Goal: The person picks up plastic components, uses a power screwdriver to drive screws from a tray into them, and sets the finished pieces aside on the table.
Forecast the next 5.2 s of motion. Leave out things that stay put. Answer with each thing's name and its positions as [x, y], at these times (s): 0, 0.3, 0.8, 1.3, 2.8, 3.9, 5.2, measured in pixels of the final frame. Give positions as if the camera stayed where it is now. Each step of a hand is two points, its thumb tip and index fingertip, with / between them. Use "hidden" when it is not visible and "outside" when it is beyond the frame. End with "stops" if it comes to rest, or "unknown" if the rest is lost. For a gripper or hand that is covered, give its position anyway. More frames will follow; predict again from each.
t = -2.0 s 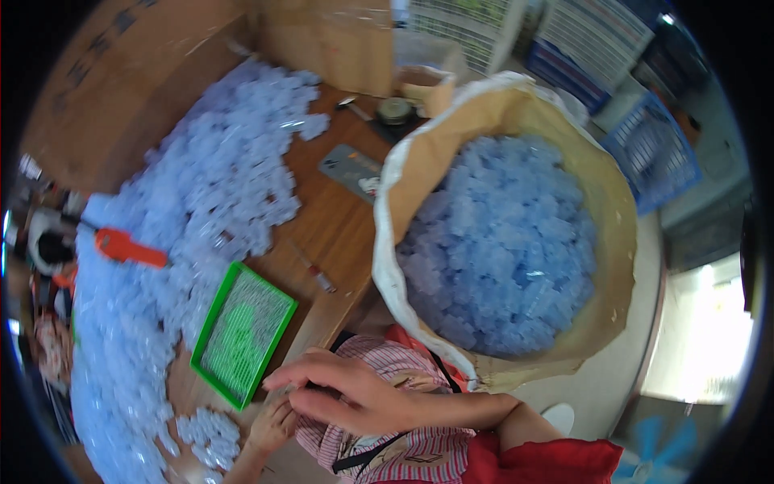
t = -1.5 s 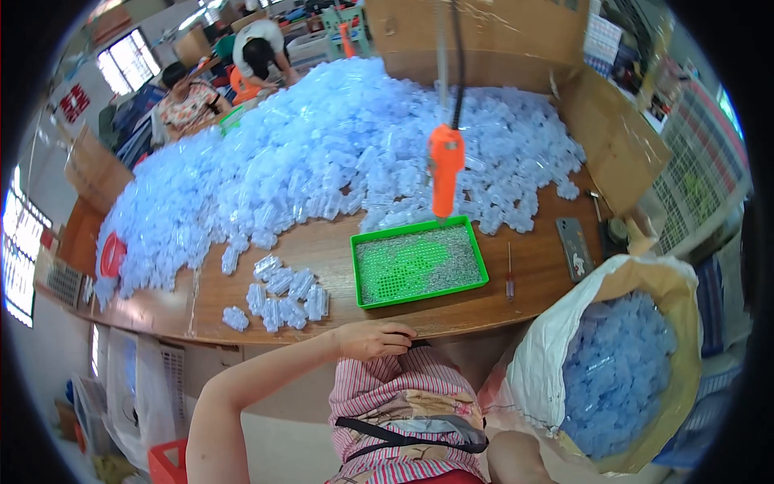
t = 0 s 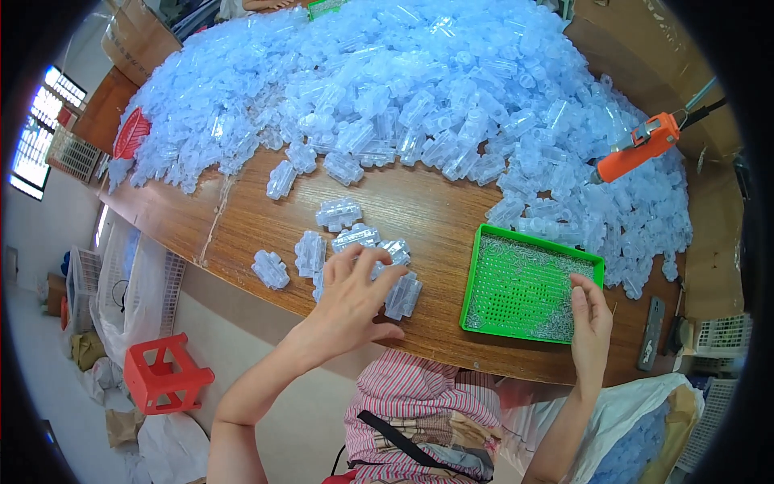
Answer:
orange power screwdriver: [639, 148] [639, 148] [639, 148] [639, 148] [612, 304] [591, 309] [548, 387]
translucent plastic component: [403, 295] [426, 298] [464, 335] [484, 333] [480, 383] [481, 382] [469, 380]
left hand: [392, 319]/[399, 268] [411, 327]/[431, 268] [428, 336]/[489, 316] [440, 306]/[485, 320] [478, 385]/[486, 389] [476, 390]/[480, 383] [470, 387]/[464, 388]
right hand: [573, 293]/[569, 283] [605, 298]/[604, 286] [499, 359]/[527, 314] [490, 360]/[507, 326] [611, 311]/[567, 273] [594, 321]/[552, 278] [525, 429]/[502, 362]

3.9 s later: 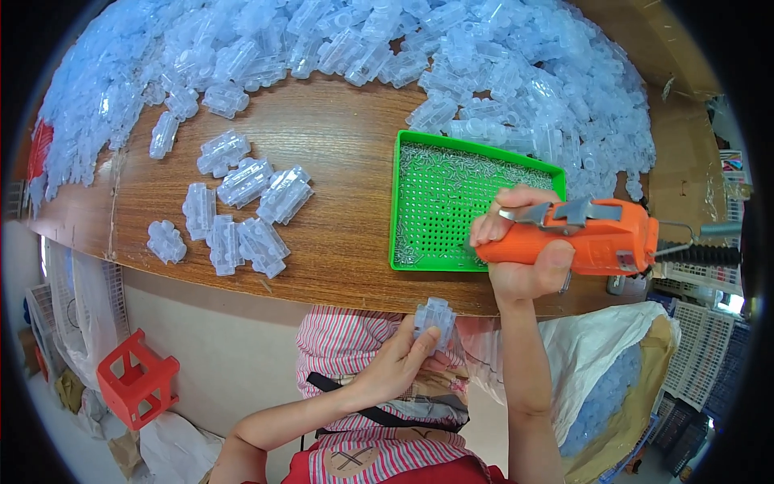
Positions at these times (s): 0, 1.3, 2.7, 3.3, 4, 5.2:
orange power screwdriver: [571, 238] [522, 361] [570, 244] [563, 254] [533, 371] [577, 251]
translucent plastic component: [434, 323] [419, 325] [416, 333] [419, 323] [417, 320] [425, 328]
left hand: [429, 335]/[434, 323] [421, 334]/[415, 334] [419, 340]/[421, 322] [418, 333]/[425, 319] [425, 327]/[420, 323] [422, 334]/[429, 328]
right hand: [580, 258]/[510, 194] [498, 420]/[453, 317] [590, 262]/[508, 203] [584, 282]/[504, 209] [526, 434]/[467, 327] [600, 274]/[519, 207]

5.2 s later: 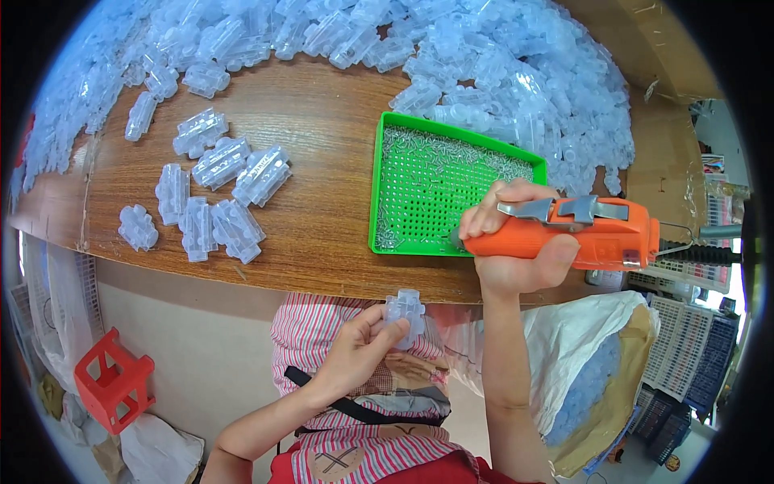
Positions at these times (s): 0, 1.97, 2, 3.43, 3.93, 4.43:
orange power screwdriver: [562, 234] [540, 313] [562, 301] [533, 74] stops
translucent plastic component: [405, 317] [401, 315] [406, 316] [542, 303] [535, 317] [614, 390]
left hand: [402, 323]/[410, 316] [403, 321]/[408, 312] [404, 321]/[409, 313] [515, 306]/[547, 249] [514, 314]/[517, 254] [484, 271]/[489, 239]
right hand: [588, 253]/[505, 189] [533, 370]/[477, 242] [565, 350]/[498, 216] [536, 326]/[568, 289] [562, 339]/[548, 289] [629, 401]/[619, 395]

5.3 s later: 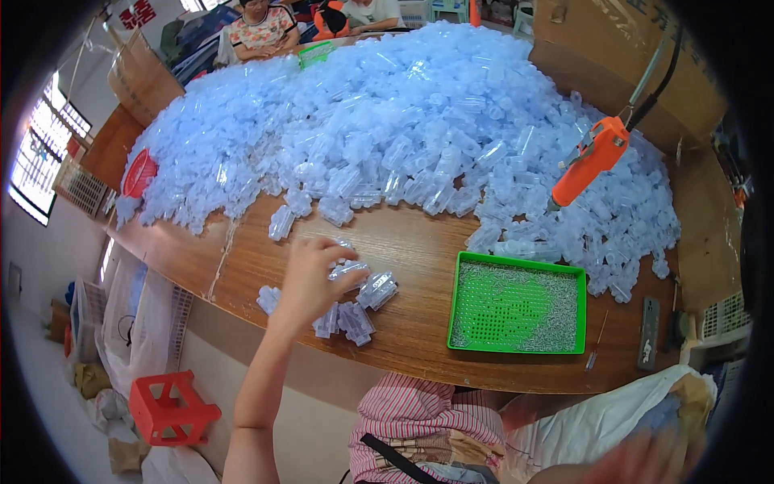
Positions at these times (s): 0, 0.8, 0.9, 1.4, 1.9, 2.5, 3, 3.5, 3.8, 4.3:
orange power screwdriver: [590, 161] [585, 254] [580, 276] [553, 305] [534, 306] [526, 310] [521, 312] [465, 349] [469, 366] [468, 356]
translucent plastic component: [377, 290] [438, 350] [440, 360] [441, 384] [463, 401] stops
left hand: [356, 274]/[345, 257] [419, 334]/[462, 328] [423, 339]/[468, 338] [428, 365]/[470, 368] [465, 411]/[469, 396] [467, 407]/[472, 396] [468, 401]/[475, 394] [469, 403]/[475, 397] [469, 401]/[477, 396] [467, 404]/[468, 396]

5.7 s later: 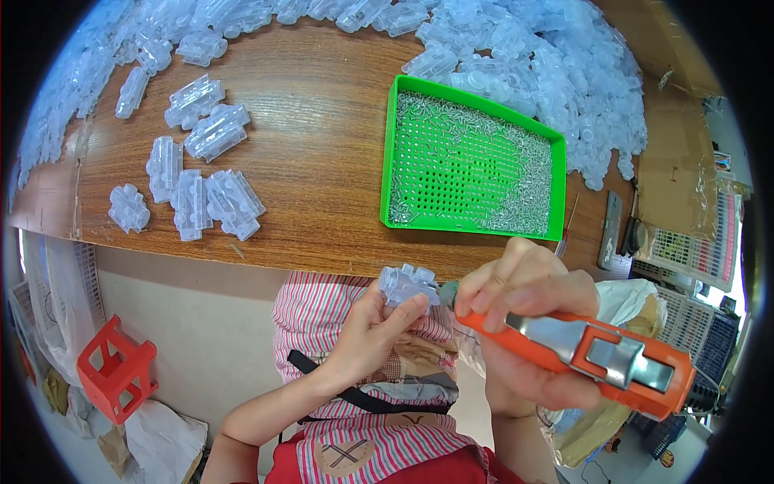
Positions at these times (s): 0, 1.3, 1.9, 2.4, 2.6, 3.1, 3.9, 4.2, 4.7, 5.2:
orange power screwdriver: [580, 353] [585, 218] [619, 265] [592, 344] [597, 342] [579, 338] [533, 370] [539, 380] [652, 191] [646, 95]
translucent plastic component: [409, 288] [412, 301] [410, 297] [412, 304] [414, 303] [412, 302] [411, 302] [416, 303] [418, 303] [486, 290]
left hand: [420, 296]/[420, 288] [409, 303]/[419, 301] [410, 299]/[419, 294] [413, 312]/[415, 306] [414, 310]/[417, 304] [414, 302]/[420, 302] [413, 309]/[414, 305] [414, 307]/[415, 306] [416, 313]/[427, 291] [474, 310]/[503, 261]
right hand: [582, 435]/[519, 302] [607, 234]/[524, 164] [662, 314]/[587, 213] [606, 423]/[539, 296] [615, 423]/[553, 299] [586, 416]/[518, 289] [508, 447]/[460, 316] [504, 446]/[456, 315] [616, 198]/[584, 120] [511, 334]/[565, 264]

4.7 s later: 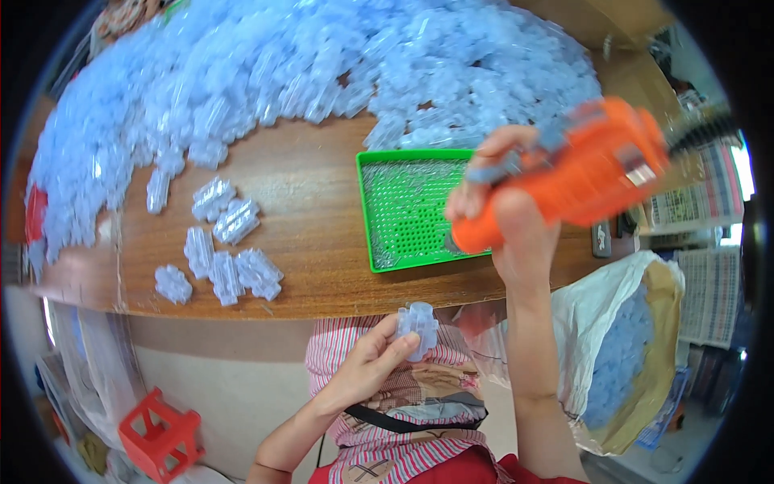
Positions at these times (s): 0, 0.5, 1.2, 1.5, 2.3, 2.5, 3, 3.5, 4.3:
orange power screwdriver: [562, 175] [543, 91] [543, 91] [543, 91] [550, 134] [541, 112] [525, 52] stops
translucent plastic component: [416, 330] [457, 305] [535, 297] [664, 366] hidden hidden hidden hidden hidden
translucent plastic component: [237, 221] [237, 221] [237, 221] [237, 221] [237, 221] [242, 222] [335, 240] [339, 258] [412, 274]
left hand: [414, 338]/[424, 320] [450, 323]/[465, 278] [505, 308]/[517, 268] [501, 279]/[502, 219] [246, 241]/[227, 213] [247, 235]/[238, 202] [311, 221]/[336, 207] [313, 229]/[351, 236] [400, 291]/[396, 231]
right hand: [493, 204]/[481, 148] [476, 333]/[505, 266] [550, 316]/[554, 285] [646, 362]/[672, 362] [556, 172]/[514, 131] [539, 174]/[518, 135] [450, 229]/[441, 208] [420, 286]/[432, 264] [431, 284]/[425, 226]

